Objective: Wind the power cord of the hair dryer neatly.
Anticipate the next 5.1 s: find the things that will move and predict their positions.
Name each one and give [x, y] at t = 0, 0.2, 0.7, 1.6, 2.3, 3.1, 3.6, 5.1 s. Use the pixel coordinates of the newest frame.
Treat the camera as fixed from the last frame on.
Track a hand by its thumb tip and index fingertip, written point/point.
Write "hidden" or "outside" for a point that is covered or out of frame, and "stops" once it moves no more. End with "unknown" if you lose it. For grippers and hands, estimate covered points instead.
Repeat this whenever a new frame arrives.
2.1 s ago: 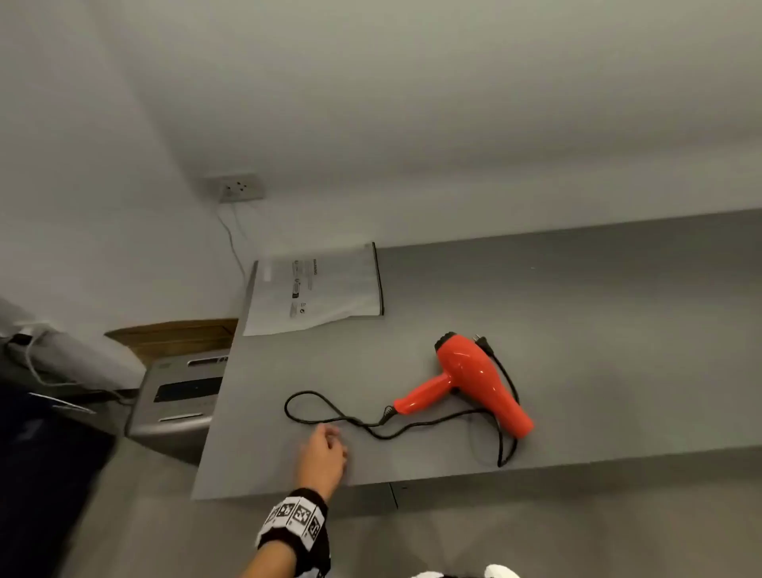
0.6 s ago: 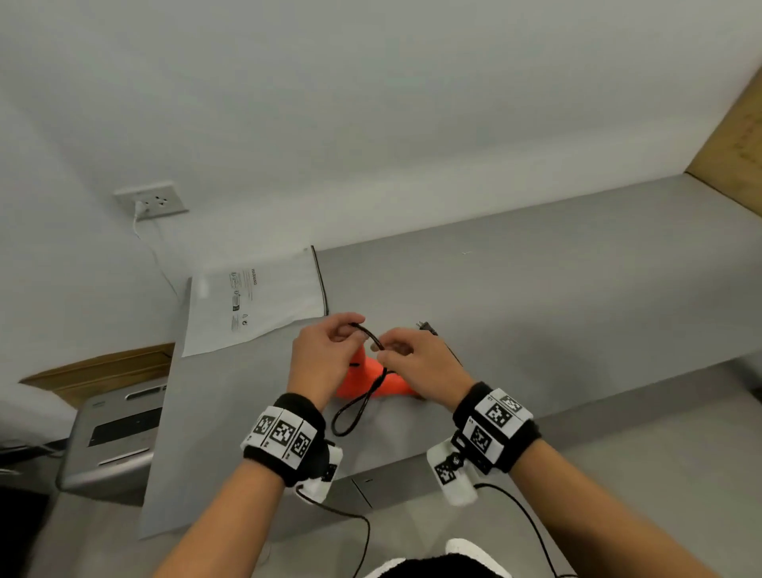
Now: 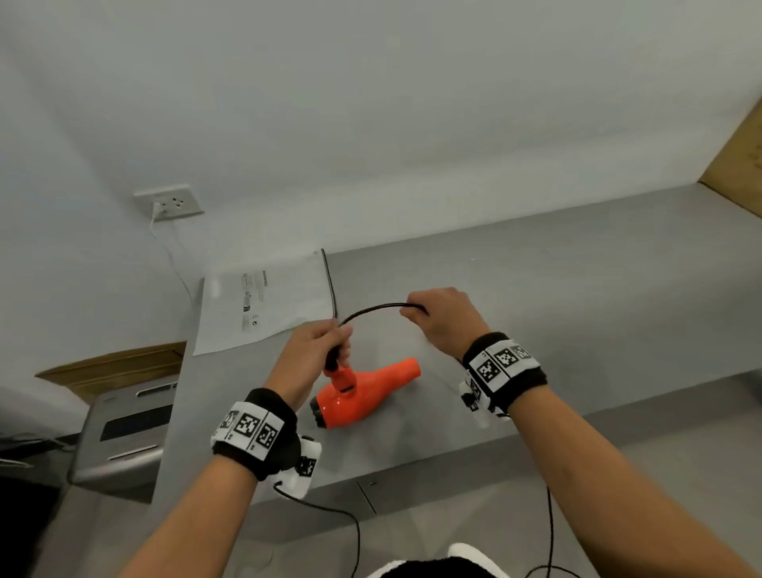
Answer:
orange hair dryer: [357, 396] [356, 407] [339, 391] [358, 403] [354, 411] [359, 418] stops
black power cord: [379, 306] [382, 296] [376, 293] [346, 343] [377, 314] [339, 326] [356, 332] [352, 322]
left hand: [347, 325]/[347, 347] [358, 304]/[363, 328] [289, 280]/[308, 286] [335, 293]/[354, 285] [360, 302]/[374, 324] [351, 319]/[361, 299] [358, 309]/[372, 324] [353, 311]/[366, 330]
right hand: [402, 308]/[416, 322] [384, 296]/[404, 312] [424, 331]/[437, 349] [373, 374]/[380, 374] [372, 318]/[364, 311] [363, 358]/[372, 365] [372, 326]/[360, 312] [358, 349]/[352, 347]

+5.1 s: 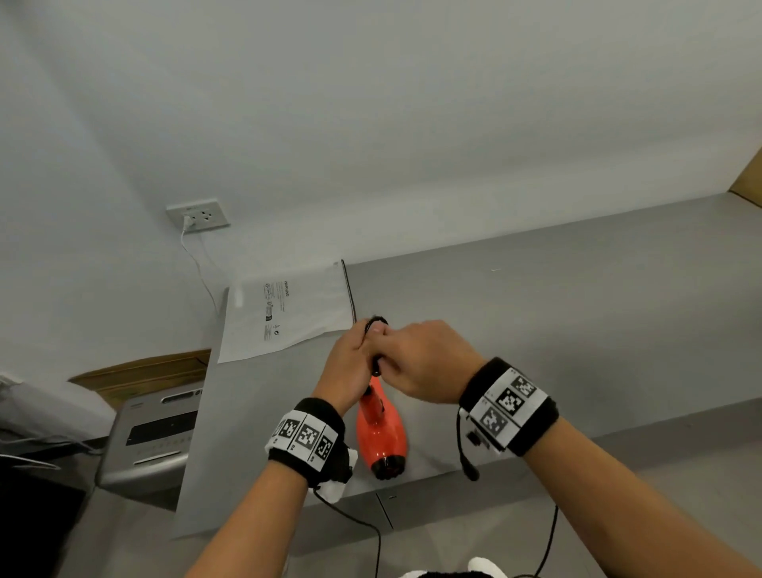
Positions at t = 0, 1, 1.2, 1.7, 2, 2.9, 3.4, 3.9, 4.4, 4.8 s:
black power cord: [376, 334] [389, 350] [375, 351] [376, 347] [381, 347] [385, 351] [368, 351] [383, 345] stops
left hand: [377, 322]/[389, 341] [371, 322]/[375, 347] [357, 324]/[360, 346] [355, 320]/[360, 342] [361, 322]/[366, 344] [368, 323]/[369, 345] [349, 325]/[353, 345] [364, 318]/[370, 341] [367, 322]/[373, 346] [359, 318]/[367, 339]
right hand: [383, 360]/[377, 358] [397, 352]/[411, 367] [433, 392]/[433, 403] [419, 368]/[412, 367] [395, 343]/[392, 343] [379, 388]/[384, 380] [466, 426]/[471, 429] [402, 342]/[395, 335] [379, 353]/[393, 349] [376, 378]/[369, 373]

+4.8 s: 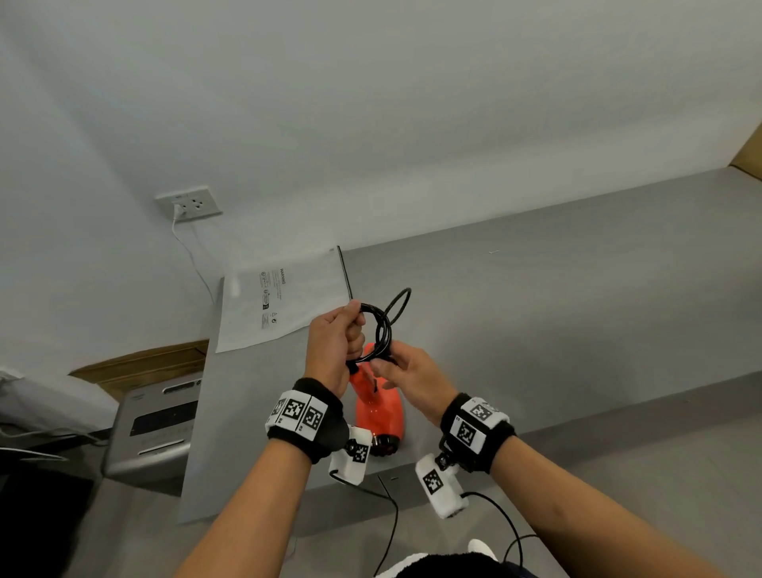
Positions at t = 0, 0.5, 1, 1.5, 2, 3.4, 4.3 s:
orange hair dryer: [379, 409] [367, 395] [362, 390] [368, 394] [371, 400] [391, 388] [392, 389]
black power cord: [377, 331] [357, 325] [353, 319] [378, 319] [383, 327] [402, 309] [398, 312]
left hand: [355, 303]/[363, 323] [331, 297]/[343, 314] [325, 291]/[341, 304] [356, 291]/[376, 307] [372, 299]/[388, 314] [399, 310]/[384, 319] [385, 303]/[386, 277]
right hand: [373, 362]/[366, 357] [420, 439]/[426, 440] [443, 383]/[450, 381] [399, 337]/[403, 335] [379, 312]/[395, 305] [400, 288]/[395, 294] [412, 303]/[413, 282]

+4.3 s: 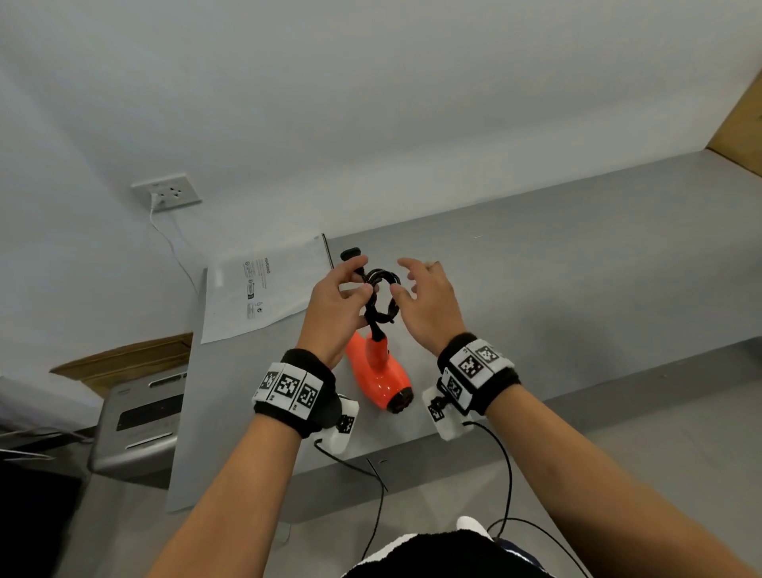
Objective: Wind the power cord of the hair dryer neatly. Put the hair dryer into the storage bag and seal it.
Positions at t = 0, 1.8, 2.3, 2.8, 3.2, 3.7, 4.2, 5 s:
orange hair dryer: [377, 372] [386, 392] stops
black power cord: [381, 294] [457, 352] stops
translucent zip storage bag: [265, 288] [265, 288] [279, 298] [299, 311] [323, 328] [308, 340] [299, 343] [363, 327]

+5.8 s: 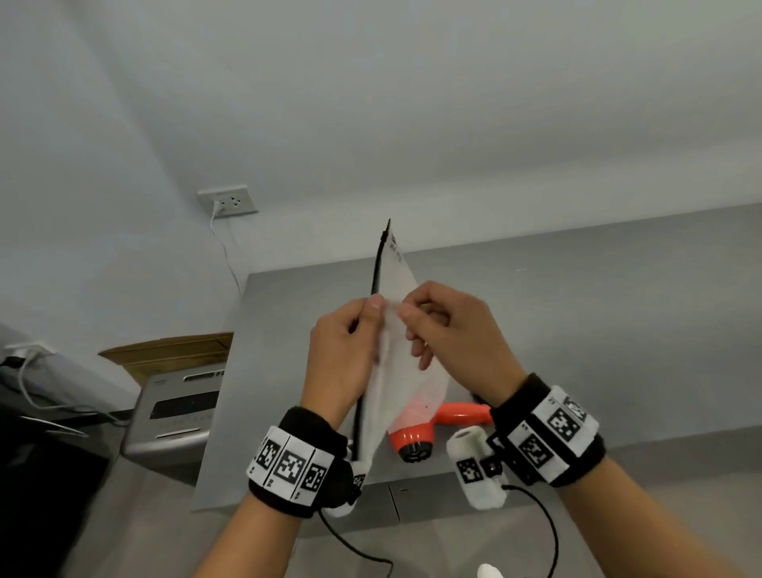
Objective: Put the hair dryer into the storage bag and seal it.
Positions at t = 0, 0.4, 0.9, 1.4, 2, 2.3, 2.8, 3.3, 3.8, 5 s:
orange hair dryer: [417, 431] [417, 431] [417, 431] [410, 425] [402, 416] [407, 441] [397, 456] [410, 358] [410, 350] [378, 336]
black power cord: hidden hidden hidden hidden [508, 403] [514, 393] [506, 390] [517, 379] hidden [446, 373]
translucent zip storage bag: [395, 358] [401, 364] [374, 345] [473, 410] [343, 298] [318, 368] [316, 362] [383, 348] [405, 322] [374, 363]
left hand: [376, 296]/[391, 320] [386, 322]/[406, 314] [316, 298]/[326, 297] [465, 423]/[474, 422] [344, 299]/[346, 307] [374, 368]/[372, 371] [365, 360]/[368, 357] [424, 381]/[432, 372] [383, 362]/[383, 344] [425, 323]/[429, 331]
right hand: [406, 307]/[408, 317] [394, 304]/[398, 315] [428, 333]/[427, 345] [474, 415]/[481, 393] [455, 442]/[478, 428] [477, 453]/[503, 430] [478, 461]/[500, 431] [445, 401]/[466, 393] [446, 377]/[469, 388] [433, 418]/[431, 409]

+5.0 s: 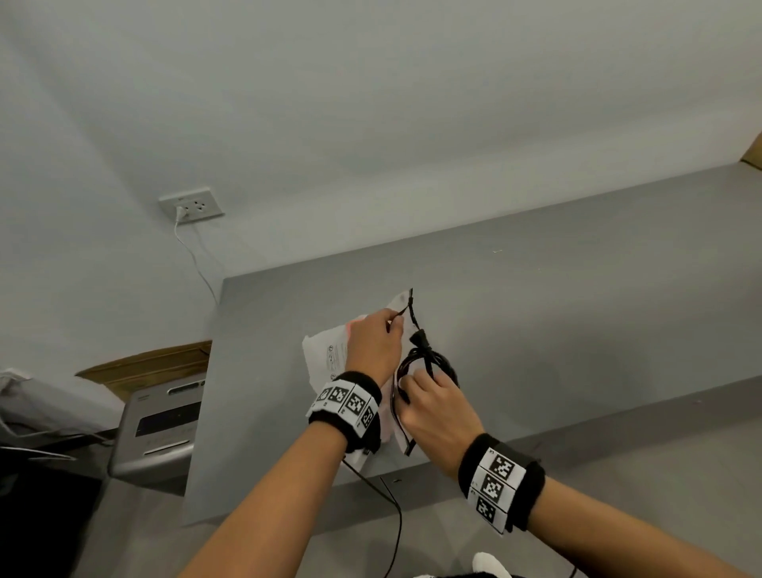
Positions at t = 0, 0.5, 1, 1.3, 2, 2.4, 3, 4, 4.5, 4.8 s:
orange hair dryer: [355, 331] [393, 418] [361, 380] [356, 392] [338, 403] [371, 398] [373, 381] [368, 396] [373, 392] [379, 389]
black power cord: [426, 362] [411, 364] [394, 365] [409, 337] [379, 321] [372, 322] [399, 326] [397, 362] [405, 360] [412, 355]
translucent zip storage bag: [351, 360] [383, 380] [371, 360] [370, 365] [338, 386] [369, 381] [372, 351] [362, 360] [372, 354] [377, 350]
left hand: [400, 314]/[405, 322] [386, 307]/[394, 322] [336, 303]/[348, 306] [336, 307]/[355, 292] [321, 315]/[344, 305] [301, 352]/[305, 350] [302, 314]/[307, 309] [316, 288]/[318, 284] [298, 284]/[303, 287] [303, 275]/[308, 279]
right hand: [415, 409]/[412, 400] [403, 397]/[398, 398] [390, 393]/[407, 361] [390, 410]/[401, 396] [395, 347]/[387, 334] [404, 325]/[414, 338] [448, 284]/[463, 296] [326, 290]/[335, 295] [400, 298]/[402, 304] [463, 304]/[465, 312]

